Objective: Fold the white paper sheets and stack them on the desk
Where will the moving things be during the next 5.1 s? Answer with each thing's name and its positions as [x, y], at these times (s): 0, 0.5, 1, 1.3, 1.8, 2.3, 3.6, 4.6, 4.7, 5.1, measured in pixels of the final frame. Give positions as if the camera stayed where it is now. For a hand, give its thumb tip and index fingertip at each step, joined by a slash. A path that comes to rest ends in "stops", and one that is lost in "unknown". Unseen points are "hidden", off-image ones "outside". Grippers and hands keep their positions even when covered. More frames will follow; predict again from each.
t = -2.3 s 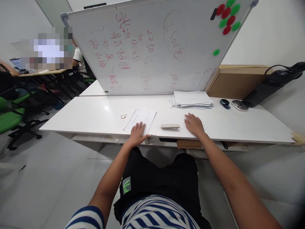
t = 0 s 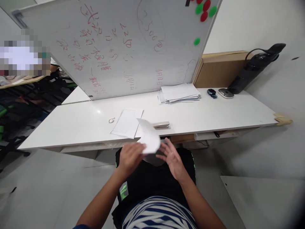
set of white paper sheets: [149, 136] [167, 150] [167, 152] [165, 154] [164, 156] [165, 157] [165, 158] [154, 127] [150, 128] [150, 126]
left hand: [144, 152]/[146, 146] [147, 151]/[149, 142] [133, 134]/[131, 127] [133, 133]/[131, 127] [131, 130]/[130, 127] [126, 140]/[132, 134] [149, 159]/[144, 149] [141, 130]/[144, 126] stops
right hand: [173, 152]/[167, 140] [173, 157]/[170, 154] [174, 161]/[171, 156] [172, 161]/[168, 158] [171, 163]/[168, 159] [172, 164]/[168, 160] [175, 165]/[173, 156] [163, 133]/[162, 128] [162, 130]/[160, 124] [163, 129]/[161, 125]

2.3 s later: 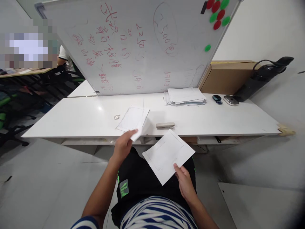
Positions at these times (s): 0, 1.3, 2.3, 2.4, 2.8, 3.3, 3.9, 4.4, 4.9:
set of white paper sheets: [168, 156] [169, 157] [161, 125] [157, 126] [156, 124] [186, 128] [184, 146] [181, 147] [181, 148]
left hand: [131, 137]/[137, 131] [153, 157]/[147, 147] [147, 128]/[149, 124] [148, 128]/[149, 122] [148, 127]/[149, 122] [138, 131]/[136, 123] [136, 132]/[136, 127] [134, 128]/[134, 124] [134, 127]/[134, 124]
right hand: [175, 163]/[170, 160] [178, 164]/[175, 156] [169, 132]/[168, 127] [167, 129]/[165, 124] [168, 129]/[166, 125] [190, 139]/[193, 137] [186, 157]/[188, 155] [183, 157]/[187, 154] [183, 159]/[187, 155]

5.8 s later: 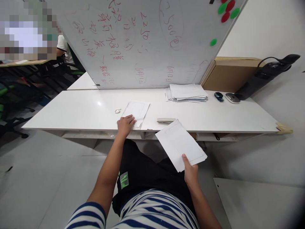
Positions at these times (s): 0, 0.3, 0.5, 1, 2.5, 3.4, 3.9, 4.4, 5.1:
set of white paper sheets: [181, 145] [180, 145] [180, 145] [175, 152] [160, 119] [157, 120] [161, 113] [165, 115] [170, 119]
left hand: [135, 120]/[135, 119] [135, 120]/[136, 119] [133, 117]/[134, 117] [158, 156]/[163, 153] [153, 122]/[150, 121] [150, 122]/[151, 122] [154, 114]/[154, 115] [154, 117]/[154, 117] [160, 122]/[159, 122]
right hand: [183, 155]/[187, 151] [183, 155]/[187, 151] [183, 155]/[187, 151] [184, 154]/[179, 149] [170, 125]/[167, 121] [172, 126]/[167, 117] [174, 120]/[170, 113] [174, 120]/[173, 118] [177, 127]/[178, 124]

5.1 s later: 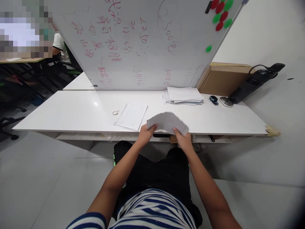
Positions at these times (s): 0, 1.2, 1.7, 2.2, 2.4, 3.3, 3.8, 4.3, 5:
set of white paper sheets: [167, 122] [189, 141] [187, 142] [185, 142] [186, 142] [187, 142] [187, 142] [187, 143] [197, 145]
left hand: [157, 125]/[157, 124] [165, 124]/[166, 119] [170, 121]/[170, 115] [182, 113]/[177, 112] [181, 114]/[176, 112] [183, 118]/[178, 115] [183, 118]/[178, 115] [182, 120]/[179, 114] [174, 116]/[176, 116]
right hand: [175, 129]/[175, 127] [196, 148]/[195, 148] [195, 147]/[195, 146] [194, 147]/[192, 146] [195, 147]/[193, 145] [195, 147]/[193, 145] [195, 146]/[193, 145] [195, 147]/[194, 144] [207, 152]/[205, 150]

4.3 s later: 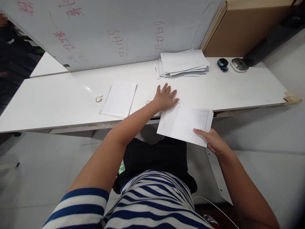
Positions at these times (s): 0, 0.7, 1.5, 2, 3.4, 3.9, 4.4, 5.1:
beige stapler: [153, 104] [163, 103] [154, 106] [154, 106] [154, 101] [153, 100] [153, 100] [151, 97]
set of white paper sheets: [185, 125] [197, 128] [185, 133] [178, 133] [211, 54] [179, 61] [180, 61] [183, 61]
left hand: [179, 99]/[176, 90] [166, 97]/[170, 96] [162, 137]/[164, 135] [155, 134]/[156, 132] [152, 103]/[153, 100] [151, 102]/[152, 100] [151, 102]/[152, 100] [150, 99]/[148, 91]
right hand: [194, 129]/[193, 124] [208, 134]/[205, 131] [191, 140]/[191, 134] [187, 140]/[187, 134] [194, 77]/[196, 78] [181, 68]/[182, 69] unknown

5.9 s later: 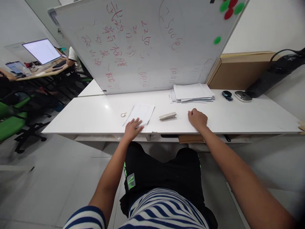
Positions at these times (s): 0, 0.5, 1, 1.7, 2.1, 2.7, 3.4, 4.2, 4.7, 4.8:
set of white paper sheets: [141, 115] [145, 120] [186, 151] [187, 153] [186, 154] [182, 153] [177, 152] [179, 122] [175, 113] [172, 115]
left hand: [143, 127]/[142, 121] [137, 127]/[140, 120] [159, 149]/[167, 144] [144, 126]/[141, 121] [139, 122]/[140, 119] [164, 156]/[169, 155] [161, 153]/[165, 152] [160, 130]/[161, 126] [161, 122]/[161, 122] [160, 122]/[161, 122]
right hand: [190, 112]/[191, 115] [185, 123]/[181, 122] [187, 156]/[190, 148] [189, 159]/[197, 152] [188, 159]/[194, 151] [184, 154]/[182, 147] unknown

